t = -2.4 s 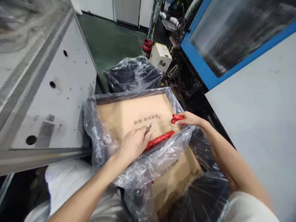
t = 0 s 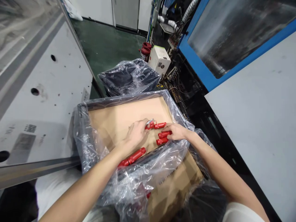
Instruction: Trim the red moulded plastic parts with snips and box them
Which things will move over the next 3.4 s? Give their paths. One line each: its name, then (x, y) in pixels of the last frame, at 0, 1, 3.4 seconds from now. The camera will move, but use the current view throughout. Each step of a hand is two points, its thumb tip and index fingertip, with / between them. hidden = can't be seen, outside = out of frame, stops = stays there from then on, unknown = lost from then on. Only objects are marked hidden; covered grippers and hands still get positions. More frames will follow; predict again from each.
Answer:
metal snips: (149, 123) (164, 118) hidden
red plastic part: (156, 126) (165, 124) hidden
left hand: (146, 130)/(148, 128) (166, 125)/(163, 120) unknown

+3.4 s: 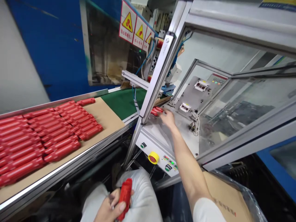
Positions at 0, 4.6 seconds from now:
metal snips: (112, 204) (146, 212)
left hand: (127, 199)/(120, 205) (163, 220)/(152, 218)
right hand: (157, 112)/(159, 110) outside/(220, 220)

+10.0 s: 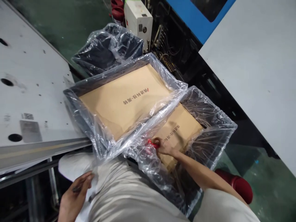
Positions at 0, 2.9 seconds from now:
metal snips: (79, 187) (83, 205)
left hand: (92, 178)/(91, 175) (89, 197)/(95, 188)

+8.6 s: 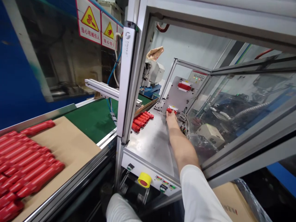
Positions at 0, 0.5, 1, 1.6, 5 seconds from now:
metal snips: hidden hidden (113, 215) hidden (104, 207)

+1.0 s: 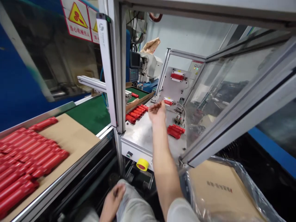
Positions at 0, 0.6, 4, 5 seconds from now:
metal snips: (116, 192) hidden (107, 186) outside
left hand: (129, 181)/(126, 179) (129, 155)/(127, 154) outside outside
right hand: (161, 101)/(155, 104) (161, 176)/(159, 171) (98, 204)/(101, 202) outside

